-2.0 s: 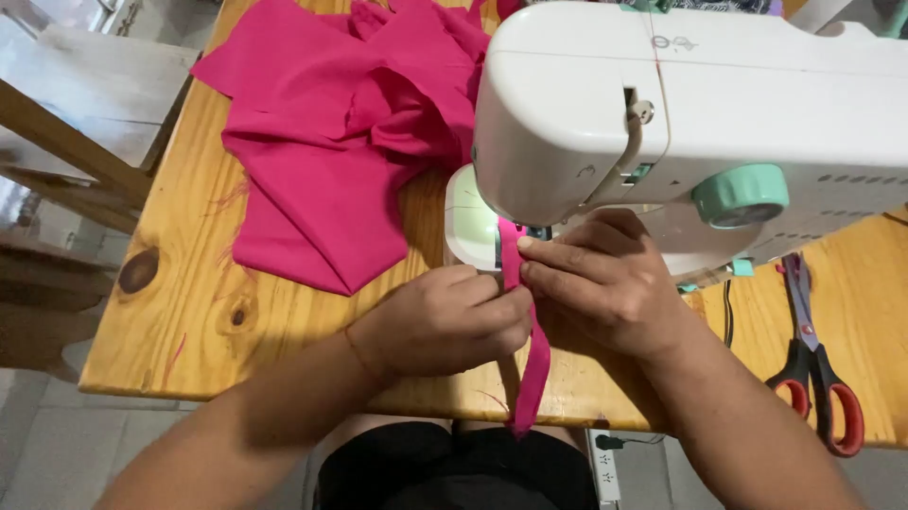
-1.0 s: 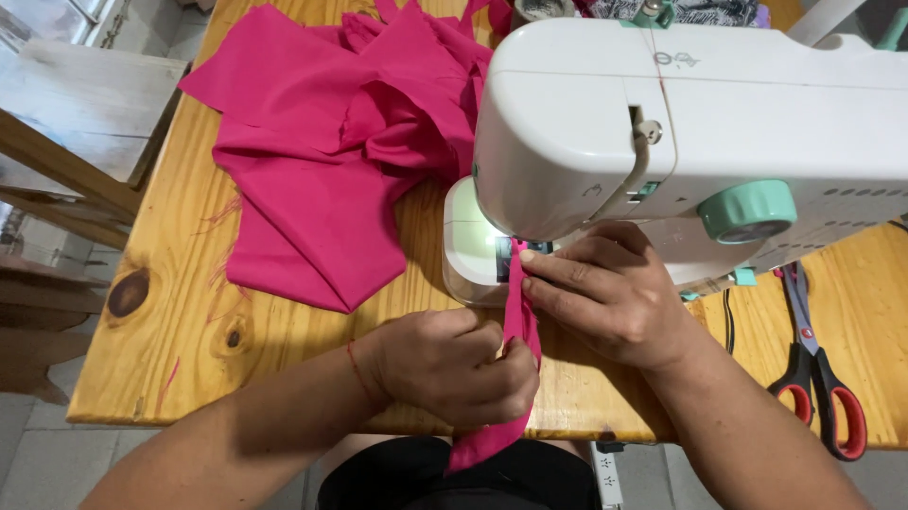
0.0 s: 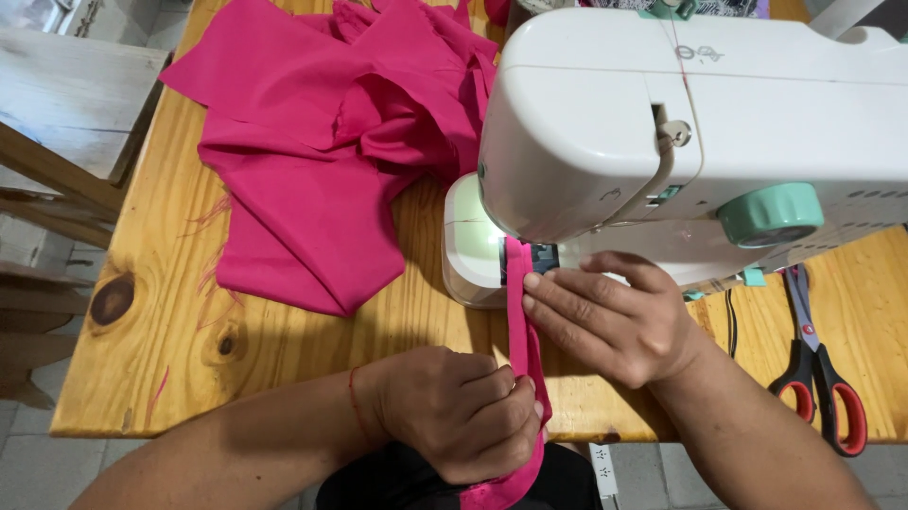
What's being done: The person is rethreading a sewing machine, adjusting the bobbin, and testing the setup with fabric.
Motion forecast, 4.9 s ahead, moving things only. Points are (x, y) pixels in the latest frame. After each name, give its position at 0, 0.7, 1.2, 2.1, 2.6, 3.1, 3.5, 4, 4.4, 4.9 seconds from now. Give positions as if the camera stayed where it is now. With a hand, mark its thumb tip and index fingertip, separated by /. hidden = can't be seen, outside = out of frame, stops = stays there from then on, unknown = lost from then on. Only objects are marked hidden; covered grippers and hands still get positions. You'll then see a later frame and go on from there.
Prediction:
narrow pink fabric strip: (522, 337) (538, 347) (537, 343) (534, 341) (532, 341) stops
left hand: (542, 418)/(525, 418) (531, 365)/(540, 271) (524, 352)/(528, 265) (522, 348)/(527, 263) (524, 349)/(529, 259) (515, 357)/(527, 259) (490, 360)/(528, 260) (491, 357)/(531, 259) (490, 357)/(525, 258) (520, 312)/(520, 258)
right hand: (550, 312)/(528, 300) (547, 334)/(536, 319) (543, 335)/(536, 314) (555, 321)/(540, 307) (557, 311)/(542, 305) (557, 310)/(541, 301) (554, 306)/(540, 296) (552, 304)/(540, 290) (543, 308)/(536, 285) (526, 311)/(537, 289)

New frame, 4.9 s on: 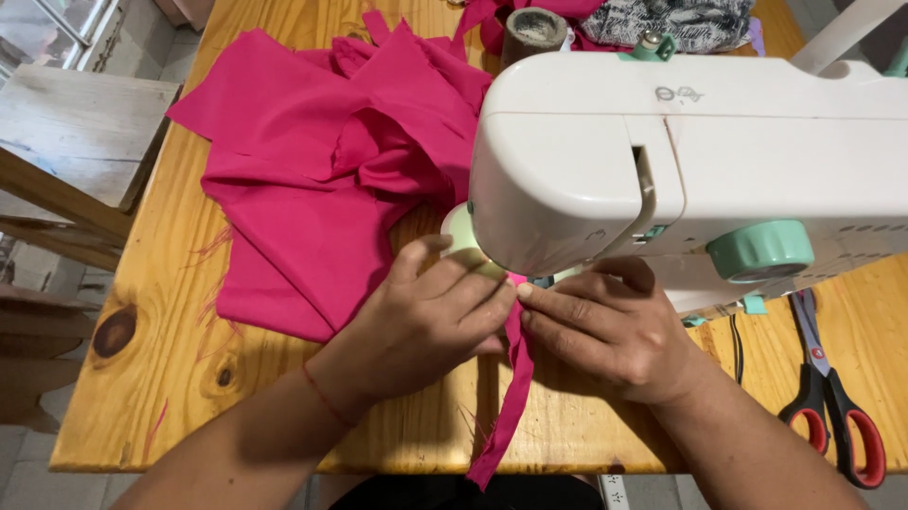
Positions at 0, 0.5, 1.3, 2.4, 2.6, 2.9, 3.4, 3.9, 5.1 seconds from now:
narrow pink fabric strip: (519, 366) (529, 370) (515, 347) (520, 390) (515, 389) (516, 388) (523, 386) (524, 373) (523, 345)
left hand: (512, 340)/(510, 288) (516, 365)/(512, 351) (528, 368)/(531, 372) (551, 470)/(535, 487) (535, 488)/(533, 481) (540, 483)/(535, 487) (557, 486)/(547, 499) (516, 402)/(534, 298) (514, 374)/(514, 282)
right hand: (516, 342)/(527, 319) (541, 332)/(527, 316) (544, 341)/(522, 323) (534, 330)/(522, 322) (536, 334)/(522, 325) (544, 342)/(523, 326) (533, 357)/(519, 354) (536, 367)/(530, 361) (541, 350)/(534, 348)

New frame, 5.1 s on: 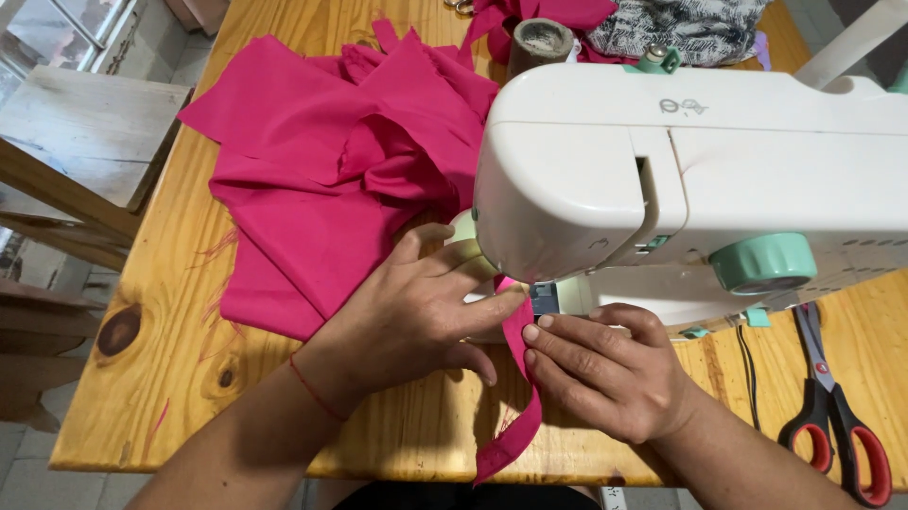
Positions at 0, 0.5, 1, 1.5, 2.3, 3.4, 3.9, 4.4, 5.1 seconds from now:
left hand: (513, 386)/(515, 293) (506, 392)/(518, 296) (482, 391)/(518, 294) (481, 387)/(519, 292) (491, 380)/(531, 286) (522, 358)/(523, 387) (516, 439)/(512, 436) (504, 278)/(485, 274) (523, 422)/(521, 427)
right hand: (540, 363)/(533, 360) (541, 364)/(535, 358) (532, 364)/(533, 351) (529, 353)/(530, 347) (522, 352)/(530, 346) (535, 397)/(541, 358) (545, 381)/(534, 353) (541, 370)/(531, 366) (529, 379)/(534, 356)

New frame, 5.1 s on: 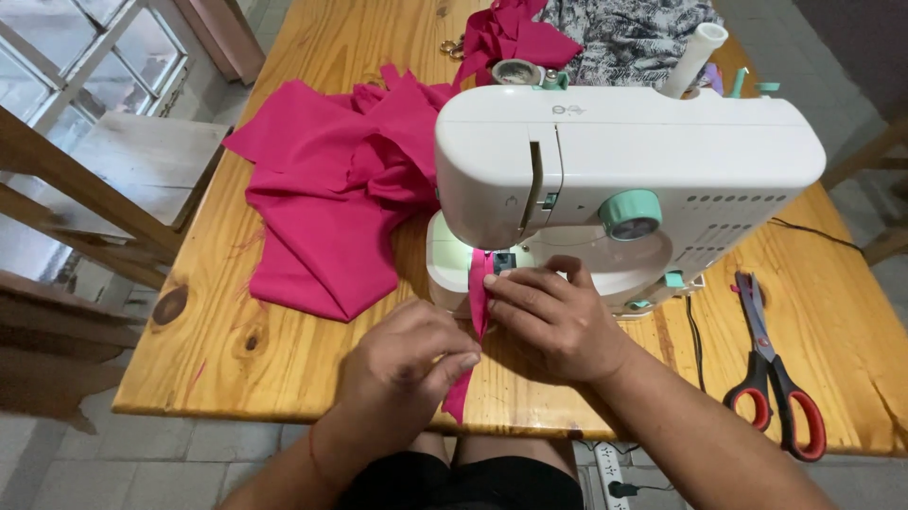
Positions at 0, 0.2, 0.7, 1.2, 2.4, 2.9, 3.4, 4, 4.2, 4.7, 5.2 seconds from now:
narrow pink fabric strip: (478, 320) (479, 319) (488, 324) (488, 324) (509, 292) (497, 282) (518, 298) (485, 272) (485, 272) (500, 299) (500, 299)
empty white thread spool: (692, 60) (692, 60) (692, 60) (692, 60) (692, 60) (692, 60) (692, 60) (692, 60) (692, 60) (692, 60) outside
left hand: (476, 349)/(472, 351) (490, 390)/(486, 401) (440, 252)/(434, 249) (454, 224)/(478, 208) (451, 179)/(433, 200) (411, 192)/(421, 206) (449, 204)/(454, 212) (399, 217)/(400, 228) (403, 215)/(401, 227) (372, 81)/(386, 63) (711, 40)/(690, 52)
right hand: (488, 327)/(491, 308) (484, 326)/(488, 304) (516, 287)/(529, 265) (499, 265)/(506, 266) (551, 284)/(552, 292) (554, 296)/(566, 303) (551, 301)/(558, 304) (535, 297)/(544, 293) (524, 293)/(532, 288) (592, 259)/(595, 287) (710, 15)/outside

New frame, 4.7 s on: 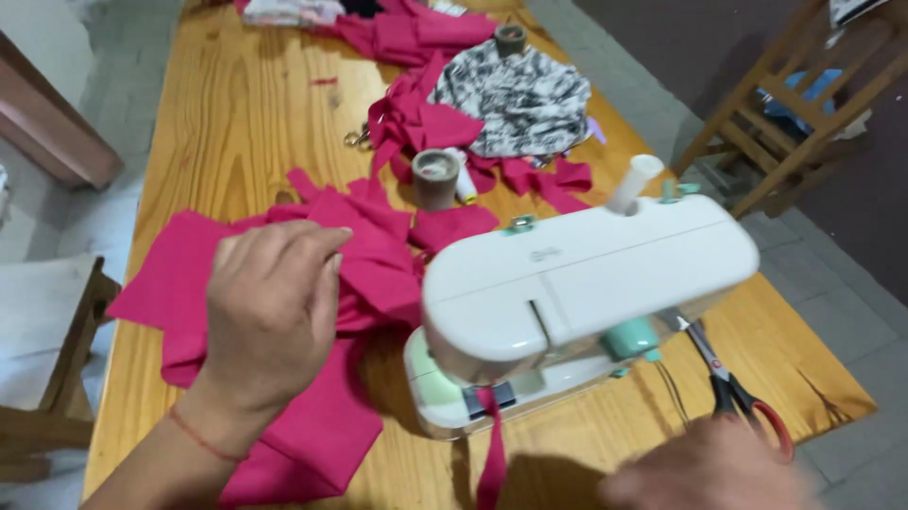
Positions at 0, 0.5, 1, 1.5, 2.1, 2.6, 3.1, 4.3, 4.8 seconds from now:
empty white thread spool: (634, 184) (672, 133) (656, 282) hidden hidden hidden hidden hidden hidden
spool of dark pink thread: hidden hidden (634, 312) (654, 318) (739, 418) (716, 429) (723, 420) (741, 165) (673, 169)
left hand: (329, 256)/(341, 237) (682, 222)/(663, 227) (544, 417)/(562, 381) (608, 429)/(605, 411) (758, 451)/(758, 425) outside/(695, 411) (655, 446)/(662, 440) (732, 247)/(741, 264) (590, 215)/(613, 214)
right hand: (617, 413)/(623, 431) (639, 150)/(645, 141) (665, 279)/(651, 279) (649, 338)/(628, 285) (720, 459)/(793, 389) (736, 434)/(731, 401) (746, 426)/(736, 395) (748, 127)/(732, 108) (669, 126)/(645, 122)

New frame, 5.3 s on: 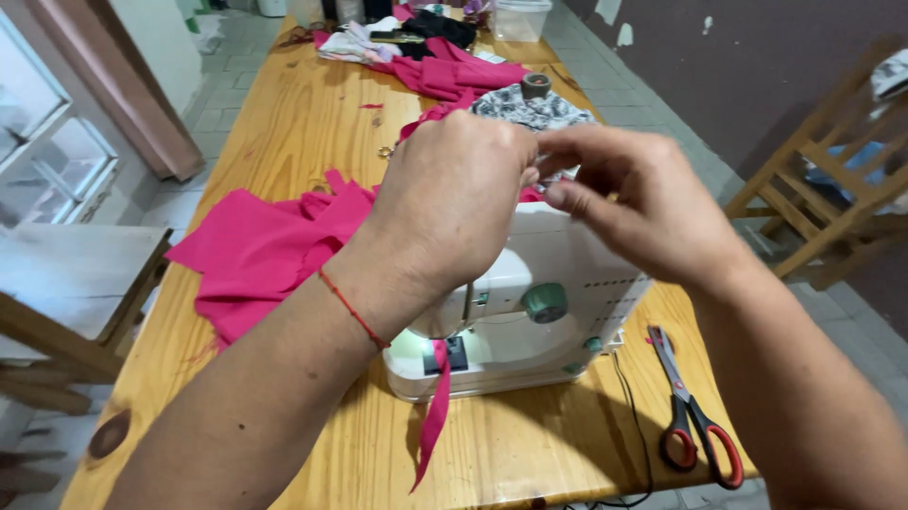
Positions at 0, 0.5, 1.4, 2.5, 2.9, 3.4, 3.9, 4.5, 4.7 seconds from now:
left hand: (527, 173)/(513, 179) (498, 202)/(497, 209) (531, 204)/(526, 214) (453, 191)/(452, 201) (448, 197)/(453, 197) (453, 200)/(462, 210) (449, 213)/(456, 228) (414, 199)/(426, 229) (378, 180)/(400, 204)
right hand: (538, 195)/(523, 154) (518, 175)/(516, 170) (544, 206)/(497, 140) (503, 189)/(498, 193) (504, 201)/(503, 197) (497, 205)/(492, 195) (493, 205)/(486, 196) (505, 202)/(501, 182) (525, 185)/(522, 153)

